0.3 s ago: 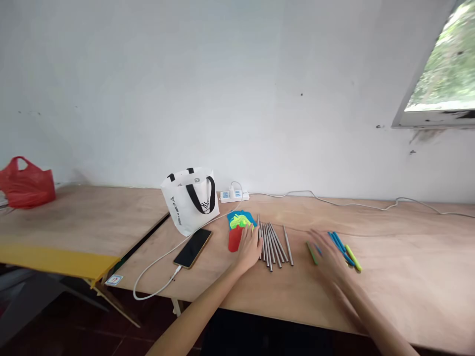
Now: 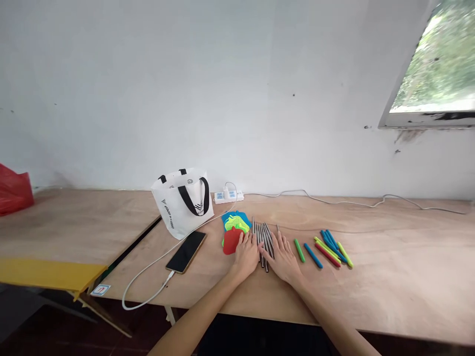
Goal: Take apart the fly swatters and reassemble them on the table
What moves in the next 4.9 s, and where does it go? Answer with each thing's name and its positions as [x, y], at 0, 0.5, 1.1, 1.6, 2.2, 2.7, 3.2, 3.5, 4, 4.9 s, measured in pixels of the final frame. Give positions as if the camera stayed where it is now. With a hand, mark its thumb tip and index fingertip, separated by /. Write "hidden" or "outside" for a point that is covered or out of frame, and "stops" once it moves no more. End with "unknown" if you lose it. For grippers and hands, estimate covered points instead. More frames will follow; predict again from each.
red fly swatter head: [232, 240] [232, 240] [230, 239] [239, 240] [232, 240] [235, 237] [231, 230] [234, 233] [233, 242] [234, 262]
green fly swatter head: [236, 231] [236, 231] [232, 236] [243, 237] [243, 240] [243, 243] [239, 237] [239, 241] stops
bunch of metal rods: [263, 242] [261, 243] [267, 235] stops
left hand: [260, 243]/[257, 235] [266, 274]/[261, 248] [260, 257]/[261, 235] [238, 230]/[234, 218] [228, 216]/[227, 214] [228, 219]/[226, 216] [230, 223]/[222, 217] [230, 220]/[226, 215] [231, 229]/[230, 220] [238, 265]/[230, 245]
right hand: [262, 250]/[271, 235] [261, 255]/[261, 236] [262, 257]/[258, 236] [253, 248]/[247, 237] [238, 224]/[241, 217] [237, 231]/[243, 215] unknown

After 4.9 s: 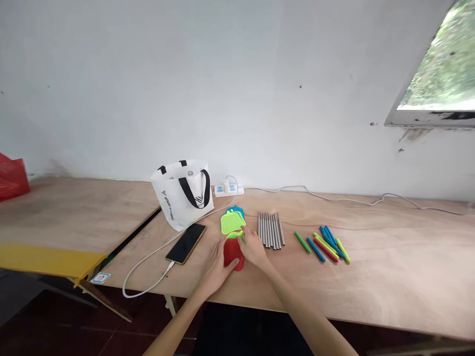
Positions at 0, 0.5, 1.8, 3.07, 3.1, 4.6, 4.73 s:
red fly swatter head: [233, 254] [236, 245] [228, 244] stops
red handle grip: [326, 250] [326, 250] [326, 250] hidden hidden [303, 233] [305, 235]
green handle grip: [303, 242] [303, 242] [303, 242] [299, 230] [299, 230] hidden [302, 230]
bunch of yellow and blue handle grips: [329, 242] [329, 242] [329, 239] [321, 236] [321, 236] [317, 233] [317, 235]
left hand: [237, 257]/[230, 238] [237, 251]/[227, 232] [314, 277]/[308, 250] [323, 247]/[318, 233] [323, 247]/[316, 233] [313, 239]/[310, 235] [306, 239]/[307, 236]
right hand: [241, 239]/[239, 229] [240, 228]/[237, 215] [338, 250]/[338, 246] [338, 239]/[332, 231] [339, 240]/[335, 231] [317, 234]/[316, 235] [313, 235]/[316, 239]

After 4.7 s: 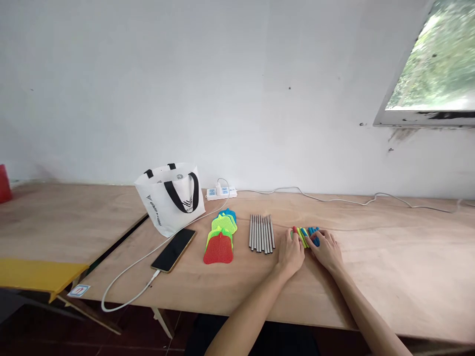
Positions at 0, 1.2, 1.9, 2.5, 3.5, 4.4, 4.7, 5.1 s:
red fly swatter head: [219, 249] [219, 249] [219, 249] [219, 240] [214, 226] [220, 235] stops
green fly swatter head: [219, 235] [219, 235] [219, 235] [219, 232] [212, 222] [212, 229] [212, 229] [215, 226]
stack of yellow and blue swatter heads: [225, 222] [225, 222] [225, 222] [224, 222] [222, 213] [213, 221] stops
left hand: [300, 241]/[301, 238] [295, 248]/[302, 233] [280, 263]/[284, 248] [246, 244]/[243, 230] [232, 221]/[237, 217] [268, 254]/[265, 231] [266, 246]/[264, 229] [230, 243]/[224, 228]
right hand: [307, 237]/[310, 240] [312, 239]/[309, 230] [308, 239]/[305, 228] [264, 238]/[260, 228] [267, 234]/[263, 229] [269, 250]/[268, 235] [267, 243]/[265, 231] [268, 242]/[264, 231]

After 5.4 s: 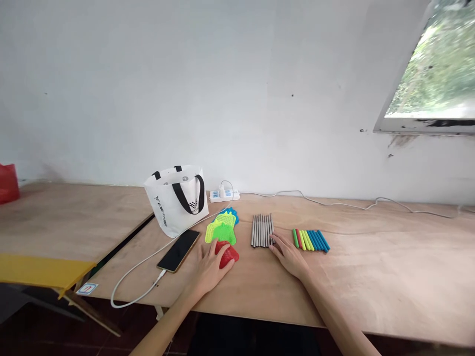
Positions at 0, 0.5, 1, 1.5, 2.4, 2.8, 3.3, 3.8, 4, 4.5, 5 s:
red fly swatter head: [226, 254] [228, 243] [214, 284] [219, 286] [209, 255] [209, 261] [209, 263] [208, 257] [210, 256] [209, 256] [203, 260]
green fly swatter head: [224, 234] [224, 224] [230, 264] [233, 265] [217, 255] [215, 251] [218, 255] [215, 248] [216, 245] stops
metal rod: hidden hidden hidden hidden hidden [274, 229] [274, 229] [275, 228] [277, 232] [284, 247] [262, 272]
metal rod: hidden hidden hidden hidden hidden [272, 230] [272, 230] [271, 230] [274, 233] [281, 248] [261, 276]
red handle grip: [300, 239] [300, 239] [300, 239] [300, 239] [299, 237] [301, 242] [306, 256] [311, 262] stops
green handle grip: [295, 238] [295, 238] [295, 238] [295, 238] [295, 237] [297, 242] [303, 258] [307, 264] stops
left hand: [232, 260]/[229, 246] [238, 251]/[233, 232] [217, 295]/[227, 275] [226, 304]/[234, 281] [208, 268]/[222, 253] [213, 268]/[221, 259] [217, 269]/[220, 258] [216, 262]/[220, 255] [218, 257]/[222, 256] [223, 256]/[224, 255] [238, 260]/[239, 258]
right hand: [271, 247]/[268, 236] [271, 248]/[269, 237] [272, 248]/[269, 237] [247, 278]/[238, 266] [295, 254]/[290, 243] [294, 263]/[292, 250] [305, 275]/[297, 265] [274, 256]/[270, 244] [275, 254]/[273, 246] [294, 269]/[287, 270] [291, 283]/[280, 280]

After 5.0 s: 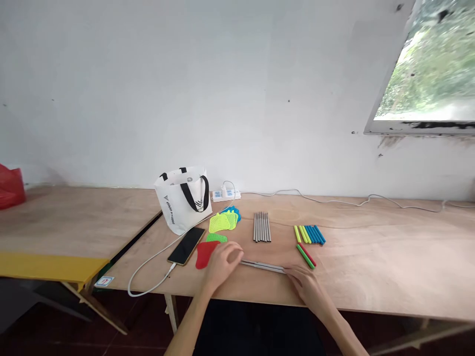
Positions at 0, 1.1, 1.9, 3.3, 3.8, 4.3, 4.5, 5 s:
metal rod: [263, 265] [262, 258] [261, 256] [258, 253] stops
metal rod: [263, 268] [262, 262] [259, 258] [262, 260] [263, 260] [264, 262] stops
red handle grip: [308, 254] [296, 254] [286, 250] [288, 259] stops
green handle grip: [305, 256] [293, 256] [288, 257] [274, 249] stops
left hand: [240, 254]/[242, 253] [253, 261]/[252, 259] [252, 258]/[252, 258] [255, 262]/[253, 262] stops
right hand: [290, 274]/[280, 272] [293, 257]/[291, 254] [291, 259]/[286, 258] stops

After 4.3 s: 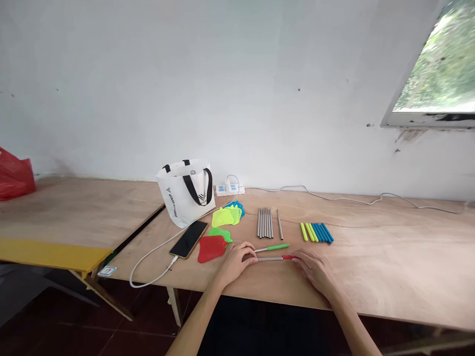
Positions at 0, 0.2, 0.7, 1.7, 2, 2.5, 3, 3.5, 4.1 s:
red fly swatter head: [212, 248] [212, 248] [212, 248] [212, 248] [212, 248] [212, 248] [216, 248] [224, 244] [236, 238]
metal rod: [267, 258] [267, 258] [267, 261] [260, 261] [260, 261] [255, 255] [254, 256] [251, 266] [274, 245]
red handle grip: [293, 257] [294, 258] [295, 259] [282, 261] [282, 261] [283, 259] [283, 261] [296, 276] [314, 270]
green handle grip: [278, 246] [278, 246] [278, 246] [278, 246] [279, 248] [281, 255] [286, 257] stops
left hand: [259, 258]/[257, 261] [258, 258]/[256, 261] [259, 258]/[257, 261] [261, 264]/[259, 263] [255, 262]/[261, 262] [243, 252]/[246, 249] [213, 254]/[211, 239] [220, 249]/[219, 227] [234, 227]/[236, 230]
right hand: [296, 257]/[289, 259] [295, 257]/[289, 258] [294, 258]/[290, 258] [280, 259]/[277, 259] [281, 262]/[279, 254] [288, 259]/[286, 261] [279, 262]/[275, 259] [265, 268]/[263, 268] [285, 255]/[277, 246]

